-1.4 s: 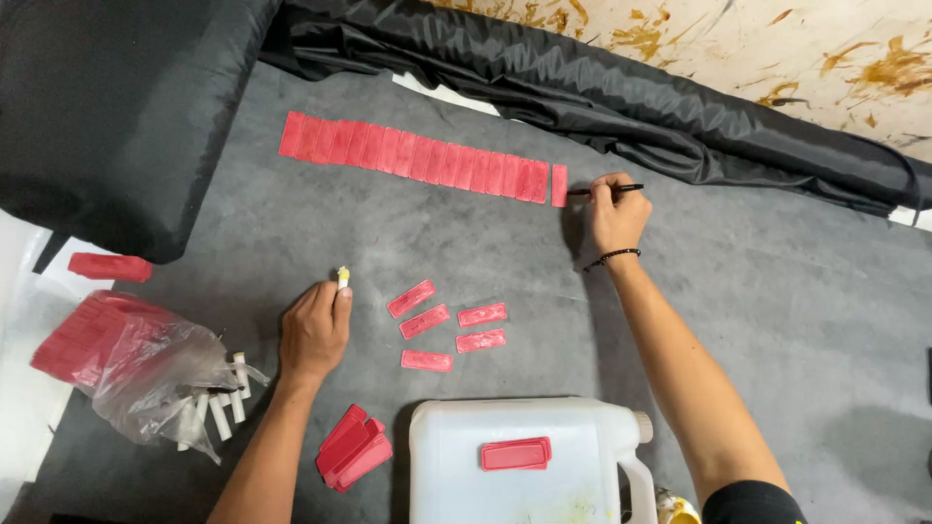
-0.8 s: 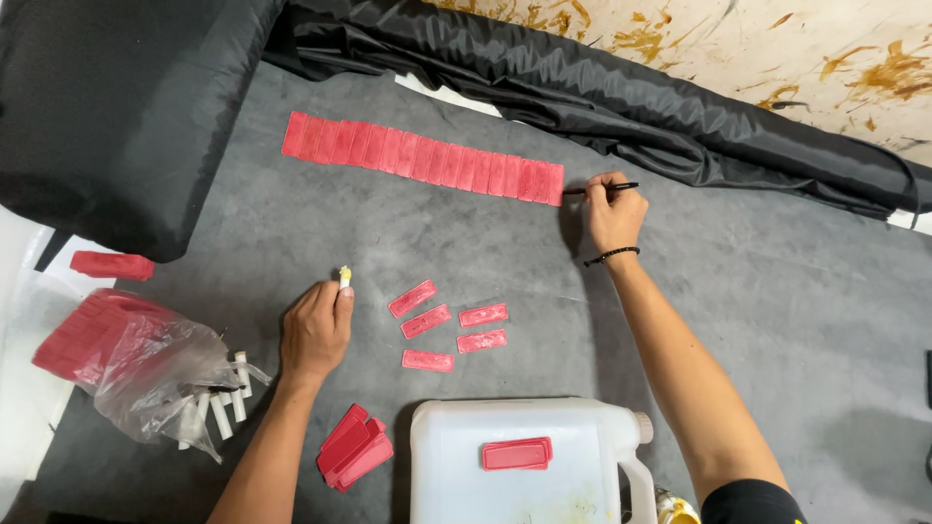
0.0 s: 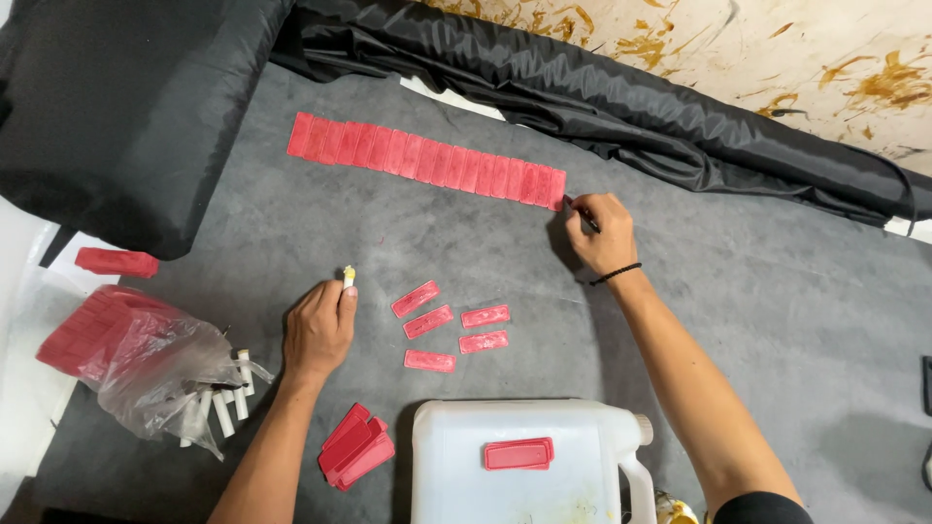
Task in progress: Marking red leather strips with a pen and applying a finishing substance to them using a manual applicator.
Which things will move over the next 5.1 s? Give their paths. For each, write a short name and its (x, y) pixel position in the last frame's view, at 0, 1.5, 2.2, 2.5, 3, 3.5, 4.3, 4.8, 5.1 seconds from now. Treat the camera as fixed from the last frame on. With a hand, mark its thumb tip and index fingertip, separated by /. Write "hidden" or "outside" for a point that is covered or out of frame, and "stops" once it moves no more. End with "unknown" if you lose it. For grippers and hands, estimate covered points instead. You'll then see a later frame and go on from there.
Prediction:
black pen: (582, 214) (491, 308) (485, 317) (482, 333) (563, 325) (625, 307) (600, 234) (607, 218) (598, 209)
red leather strip: (485, 316) (485, 316) (485, 316) (484, 314) (548, 303) (594, 269) (582, 195) stops
right hand: (574, 212)/(574, 209) (487, 306)/(482, 313) (504, 335)/(497, 322) (499, 342)/(502, 337) (577, 336)/(580, 334) (638, 324)/(643, 322) (610, 254)/(613, 250) (618, 234)/(619, 233) (609, 226)/(609, 225)

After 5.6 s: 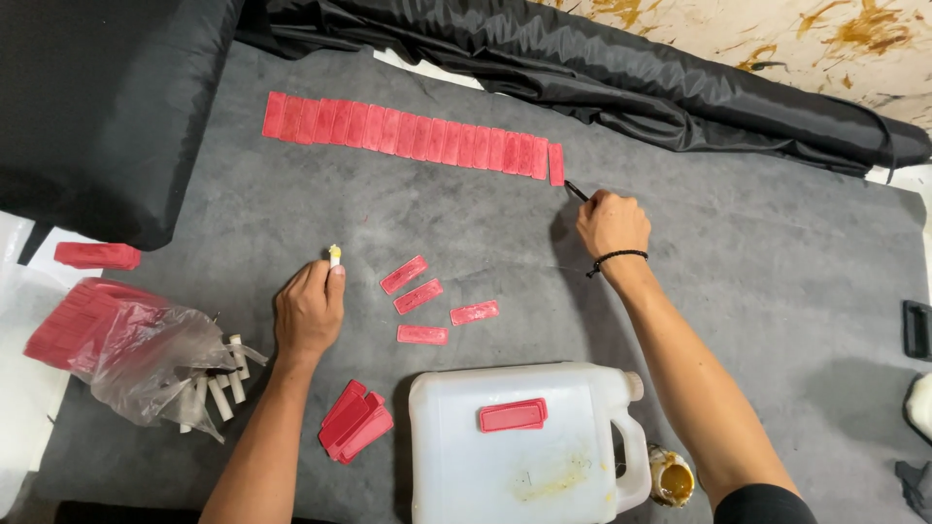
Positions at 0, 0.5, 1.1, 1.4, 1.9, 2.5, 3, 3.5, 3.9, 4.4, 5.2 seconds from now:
black pen: (580, 194) (578, 197) (568, 193) (579, 165) (459, 276) (460, 297) (530, 261) (561, 237) (592, 227) (614, 209) (607, 186)
red leather strip: (418, 295) (418, 295) (418, 295) (418, 295) (418, 295) (453, 281) (518, 236) (551, 210) (574, 196) (589, 178) (577, 172)
right hand: (592, 210)/(594, 214) (592, 213)/(595, 217) (582, 211)/(585, 210) (592, 180)/(594, 178) (485, 286)/(475, 280) (471, 307)/(468, 300) (547, 270)/(543, 268) (576, 247)/(571, 245) (608, 236)/(595, 233) (632, 220)/(619, 217) (619, 199)/(610, 198)

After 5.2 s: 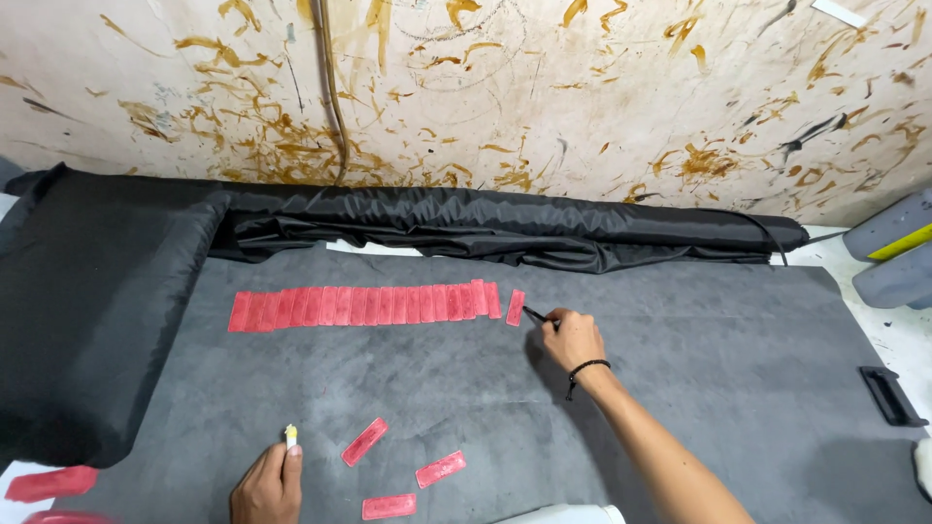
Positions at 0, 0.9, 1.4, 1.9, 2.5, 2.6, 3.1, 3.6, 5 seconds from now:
black pen: (540, 316) (537, 327) (528, 304) (520, 323) (442, 475) (457, 471) (546, 431) (562, 397) (554, 339)
red leather strip: (440, 469) (440, 469) (440, 469) (440, 469) (441, 465) (454, 459) (526, 406) (532, 368) (530, 304)
right hand: (553, 325)/(547, 325) (552, 335)/(544, 334) (540, 314)/(535, 309) (535, 334)/(529, 327) (457, 477)/(455, 476) (471, 475)/(470, 473) (560, 436)/(559, 434) (576, 403)/(573, 402) (567, 347)/(560, 347)

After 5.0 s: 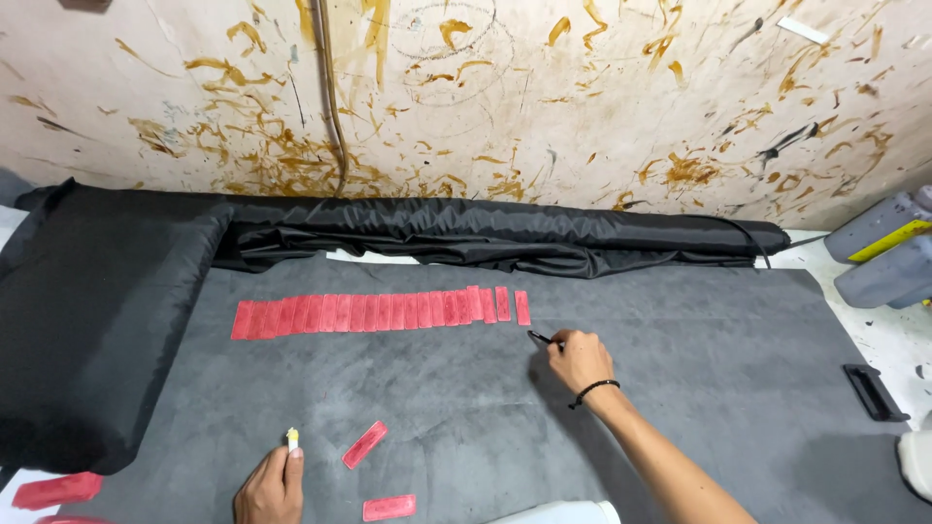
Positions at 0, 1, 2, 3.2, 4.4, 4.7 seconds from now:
black pen: (546, 339) (534, 316) (357, 466) (514, 386) (490, 353) (506, 339)
red leather strip: (364, 444) (364, 444) (364, 444) (494, 358) (495, 333) (496, 335)
right hand: (558, 346)/(552, 348) (544, 324)/(541, 323) (375, 470)/(365, 462) (530, 391)/(522, 386) (504, 358)/(497, 355) (518, 349)/(514, 344)

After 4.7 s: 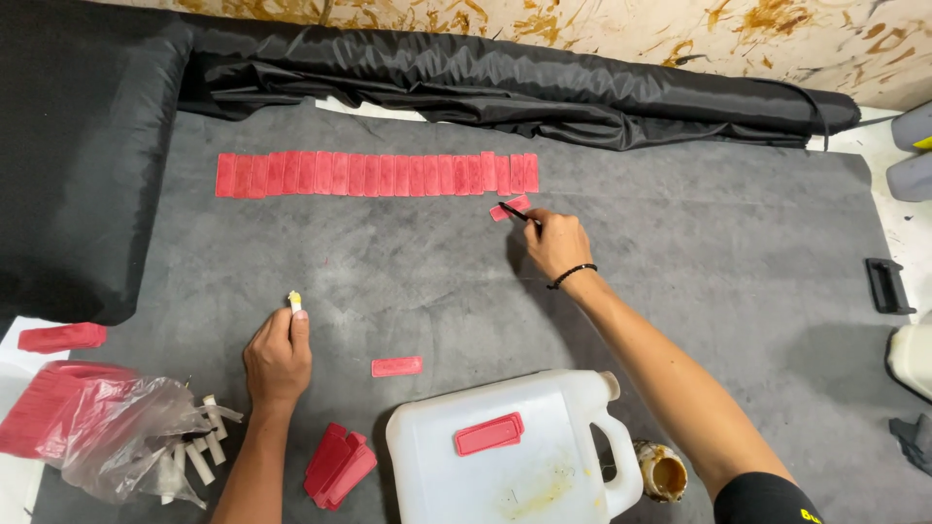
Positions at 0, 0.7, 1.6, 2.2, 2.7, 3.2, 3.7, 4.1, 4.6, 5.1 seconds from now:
black pen: (520, 214) (549, 230) (577, 227) (582, 193) (569, 187) (564, 190) (385, 364) (412, 364) (526, 334) (522, 340)
red leather strip: (508, 208) (544, 206) (564, 195) (557, 181) (547, 176) stops
red leather strip: (396, 367) (396, 367) (396, 367) (396, 367) (396, 367) (396, 367) (396, 367) (414, 363) (512, 319) (512, 317)
right hand: (533, 225)/(528, 220) (565, 244)/(554, 238) (594, 239)/(581, 234) (597, 205)/(586, 202) (584, 198)/(574, 196) (579, 204)/(572, 196) (399, 363)/(403, 366) (421, 364)/(427, 364) (538, 333)/(536, 336) (538, 340)/(533, 344)

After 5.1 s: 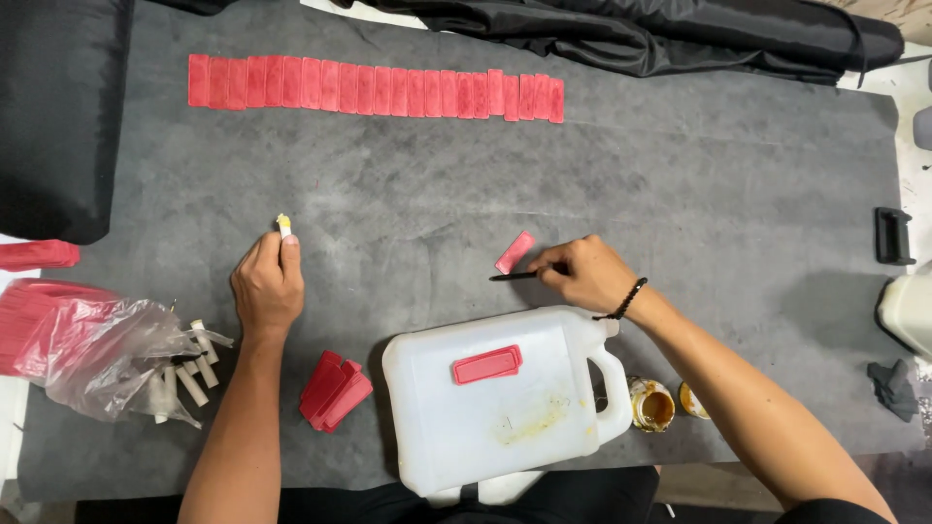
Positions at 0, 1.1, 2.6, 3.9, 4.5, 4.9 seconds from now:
black pen: (526, 274) (575, 189) (611, 119) (605, 116) (313, 453) (279, 375)
white applicator with yellow tip: (284, 227) (284, 227) (282, 230) (285, 227) (237, 245) (239, 372)
red leather strip: (514, 252) (558, 158) (586, 102) (574, 98) (551, 137) (551, 137)
left hand: (289, 237)/(288, 255) (288, 240)/(288, 257) (286, 242)/(284, 265) (290, 238)/(291, 251) (237, 249)/(264, 263) (245, 382)/(272, 385)
right hand: (542, 274)/(536, 278) (594, 194)/(583, 189) (629, 128)/(617, 124) (619, 132)/(613, 119) (339, 486)/(318, 462) (284, 466)/(294, 412)

